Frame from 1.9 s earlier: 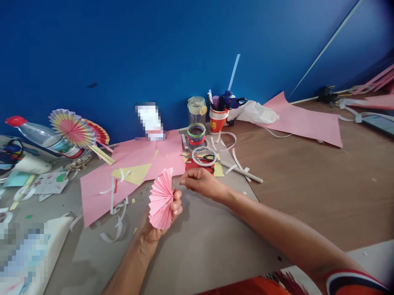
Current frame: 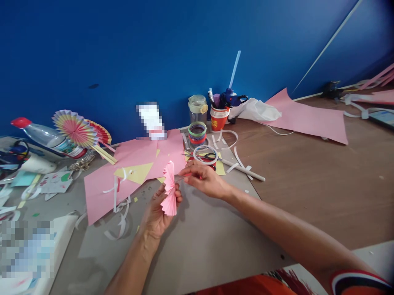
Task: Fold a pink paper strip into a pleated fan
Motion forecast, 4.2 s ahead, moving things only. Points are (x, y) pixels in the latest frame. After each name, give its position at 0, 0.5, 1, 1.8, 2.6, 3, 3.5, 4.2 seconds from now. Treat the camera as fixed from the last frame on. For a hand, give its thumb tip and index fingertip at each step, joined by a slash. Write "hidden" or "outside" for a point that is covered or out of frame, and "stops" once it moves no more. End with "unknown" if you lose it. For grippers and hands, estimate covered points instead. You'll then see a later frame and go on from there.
pink pleated paper fan: (169, 189) (170, 190) (169, 189) (168, 191) (154, 194) (153, 193) (160, 195) (166, 201)
left hand: (172, 192)/(171, 184) (173, 190)/(171, 186) (173, 190)/(170, 186) (174, 191)/(172, 187) (167, 192)/(164, 187) (165, 190)/(162, 186) (163, 191)/(167, 186) (164, 187)/(168, 191)
right hand: (185, 180)/(179, 176) (184, 188)/(177, 189) (185, 189)/(176, 191) (187, 187)/(178, 183) (183, 184)/(181, 187) (186, 182)/(183, 186) (188, 177)/(186, 180) (187, 178)/(185, 180)

